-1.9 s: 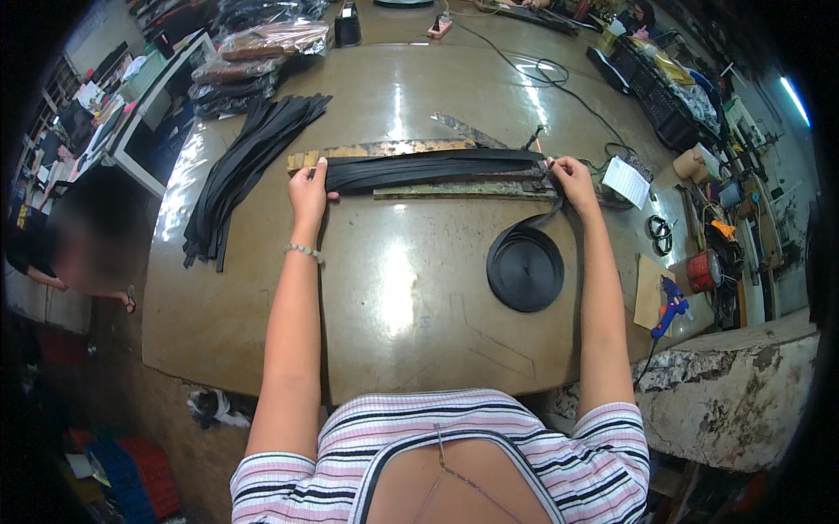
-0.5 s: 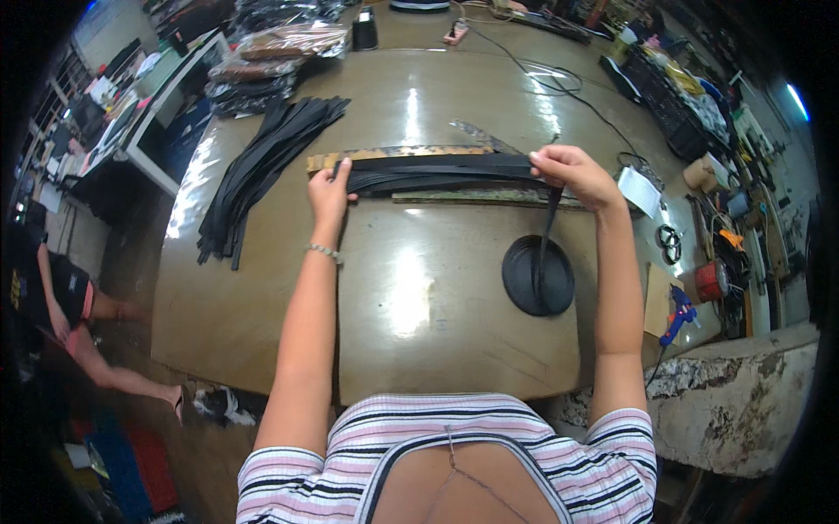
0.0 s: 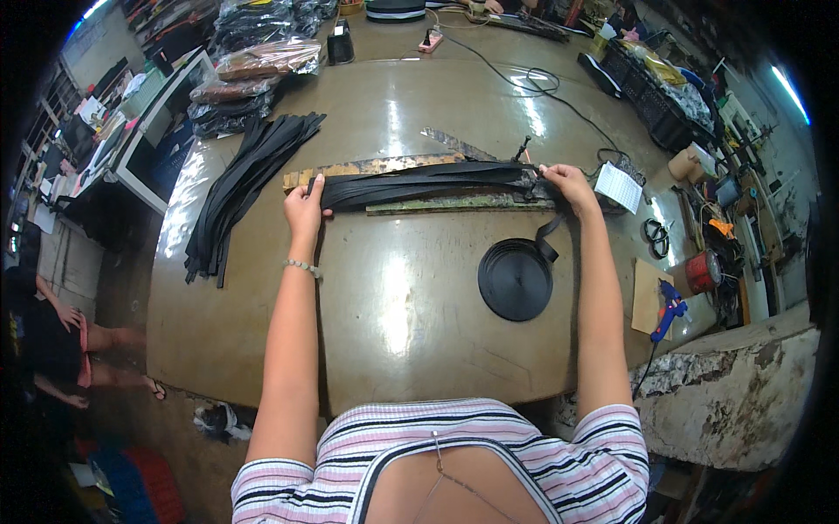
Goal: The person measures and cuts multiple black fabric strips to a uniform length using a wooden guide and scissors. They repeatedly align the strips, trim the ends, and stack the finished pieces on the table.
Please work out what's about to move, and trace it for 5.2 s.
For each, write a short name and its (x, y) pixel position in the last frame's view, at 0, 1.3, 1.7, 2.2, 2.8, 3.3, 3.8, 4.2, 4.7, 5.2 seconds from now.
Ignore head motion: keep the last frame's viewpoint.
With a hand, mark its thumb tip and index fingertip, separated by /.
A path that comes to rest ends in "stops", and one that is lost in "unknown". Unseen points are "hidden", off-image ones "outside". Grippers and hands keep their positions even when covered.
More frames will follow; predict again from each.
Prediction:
roll of black webbing: (515, 279) (526, 273) (502, 281) (519, 278) (519, 279) (531, 268) (512, 281) (517, 280) (525, 278) (524, 275)
right hand: (540, 169)/(543, 178) (330, 168)/(344, 176) (438, 178)/(450, 197) (545, 170)/(551, 179) (540, 135)/(551, 143) (334, 170)/(350, 176) (518, 221)/(514, 233) (545, 162)/(550, 174) (553, 183)/(564, 191) (331, 172)/(344, 176)

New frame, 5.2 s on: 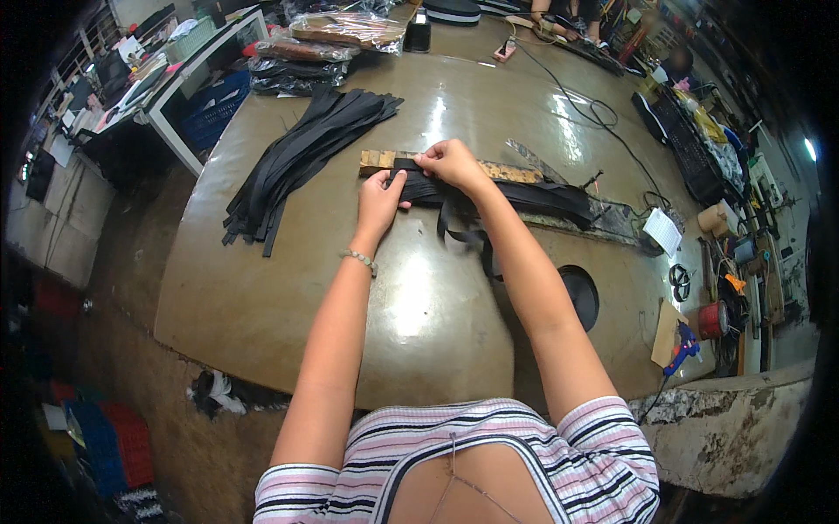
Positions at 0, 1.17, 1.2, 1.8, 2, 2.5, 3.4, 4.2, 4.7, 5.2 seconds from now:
roll of black webbing: (578, 296) (561, 300) (561, 301) (585, 295) (574, 299) (571, 309) (565, 298) (578, 298) (577, 304) (558, 301)
bundle of black fabric strips: (503, 195) (496, 192) (496, 193) (485, 195) (498, 195) (493, 192) (498, 191) (505, 193) (495, 192) (496, 191)
left hand: (402, 167)/(407, 178) (395, 160)/(396, 180) (395, 161)/(396, 180) (397, 168)/(400, 181) (393, 161)/(399, 180) (399, 160)/(391, 180) (398, 160)/(391, 180) (404, 161)/(396, 181) (398, 160)/(391, 181) (395, 161)/(385, 185)
right hand: (411, 160)/(422, 167) (598, 200)/(599, 211) (598, 202)/(599, 212) (442, 148)/(451, 156) (407, 156)/(417, 161) (526, 236)/(532, 234) (600, 215)/(603, 221) (415, 160)/(427, 166) (628, 241)/(627, 249) (597, 207)/(597, 215)

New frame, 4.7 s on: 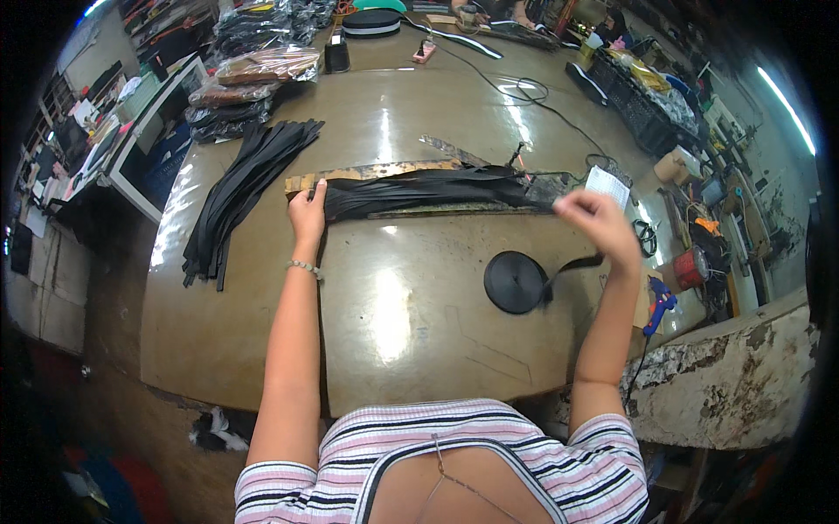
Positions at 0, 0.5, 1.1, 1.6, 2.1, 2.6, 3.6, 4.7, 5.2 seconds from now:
roll of black webbing: (515, 282) (514, 283) (524, 274) (517, 275) (514, 281) (517, 283) (491, 290) (515, 283) (521, 279)
right hand: (555, 205)/(559, 214) (533, 181)/(536, 190) (335, 169)/(350, 171) (355, 191)/(369, 204) (557, 168)/(560, 177) (539, 181)/(546, 191) (386, 243)/(403, 250) (535, 141)/(539, 155) (333, 177)/(346, 180)

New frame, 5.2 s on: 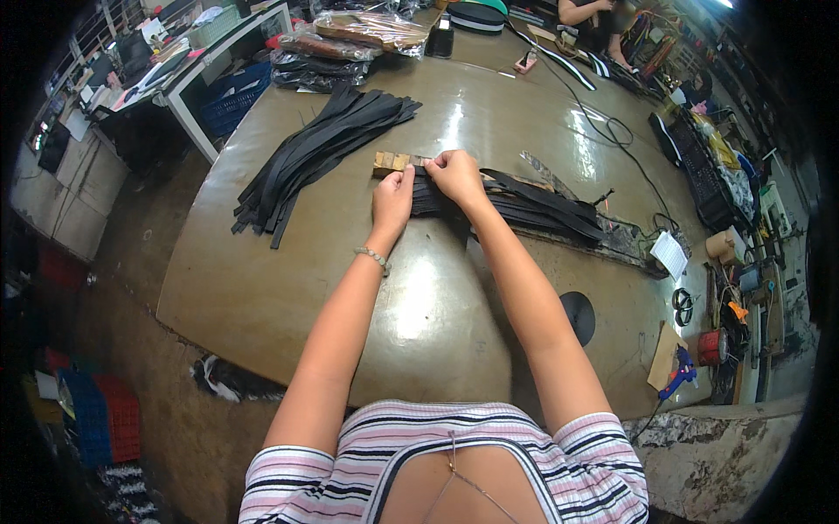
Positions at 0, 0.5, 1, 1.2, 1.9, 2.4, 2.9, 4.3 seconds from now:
right hand: (424, 164)/(435, 171) (556, 291)/(551, 290) (611, 211)/(608, 213) (607, 221)/(603, 221) (460, 164)/(466, 173) (422, 175)/(436, 179) (614, 265)/(611, 273) (424, 159)/(432, 166)

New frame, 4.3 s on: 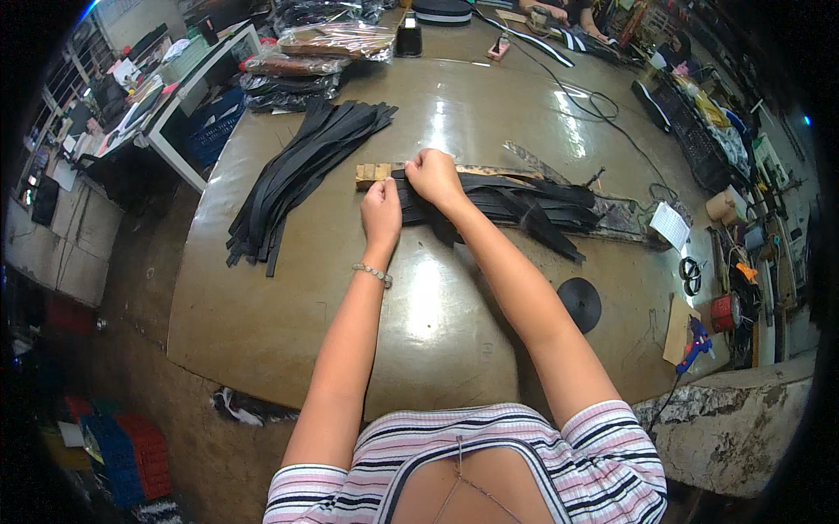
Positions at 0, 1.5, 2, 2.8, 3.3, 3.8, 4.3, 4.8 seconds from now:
right hand: (406, 164)/(416, 170) (599, 200)/(601, 205) (532, 156)/(537, 157) (498, 233)/(497, 227) (620, 186)/(621, 195) (603, 201)/(608, 212) (408, 154)/(421, 163) (447, 174)/(460, 188)

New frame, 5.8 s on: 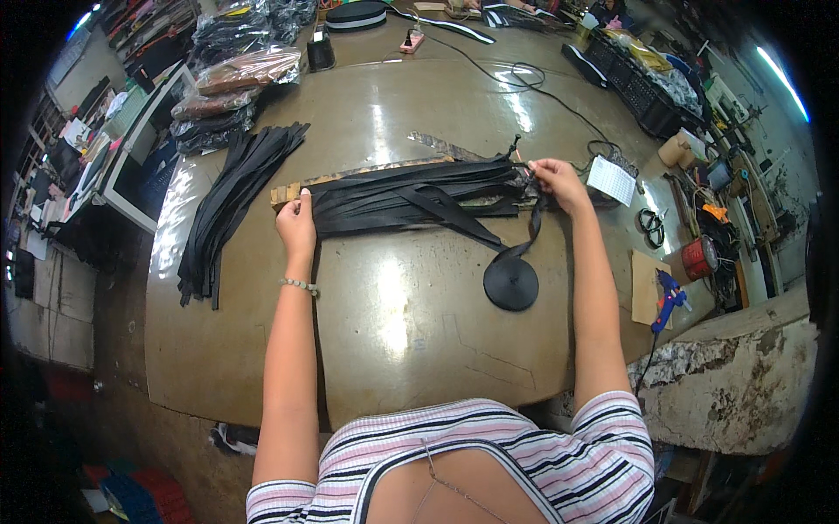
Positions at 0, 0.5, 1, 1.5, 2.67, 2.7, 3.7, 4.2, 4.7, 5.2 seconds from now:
roll of black webbing: (510, 283) (509, 284) (510, 280) (512, 286) (514, 282) (514, 282) (515, 284) (473, 293) (477, 294) (464, 311)
bundle of black fabric strips: (413, 195) (413, 197) (412, 196) (392, 243) (176, 159) (179, 143) (228, 202) stops
left hand: (305, 190)/(310, 209) (304, 189)/(309, 210) (304, 197)/(305, 208) (303, 272)/(278, 231) (142, 111)/(132, 127) (137, 89)/(128, 104) (485, 293)/(504, 262) (487, 279)/(474, 253) (478, 288)/(475, 255) (468, 309)/(479, 288)
right hand: (531, 164)/(530, 170) (532, 173)/(529, 176) (572, 166)/(574, 169) (596, 171)/(595, 171) (521, 292)/(529, 260) (522, 293)/(530, 261) (547, 282)/(542, 262) (556, 302)/(563, 290) (521, 282)/(526, 259) (495, 273)/(495, 264)

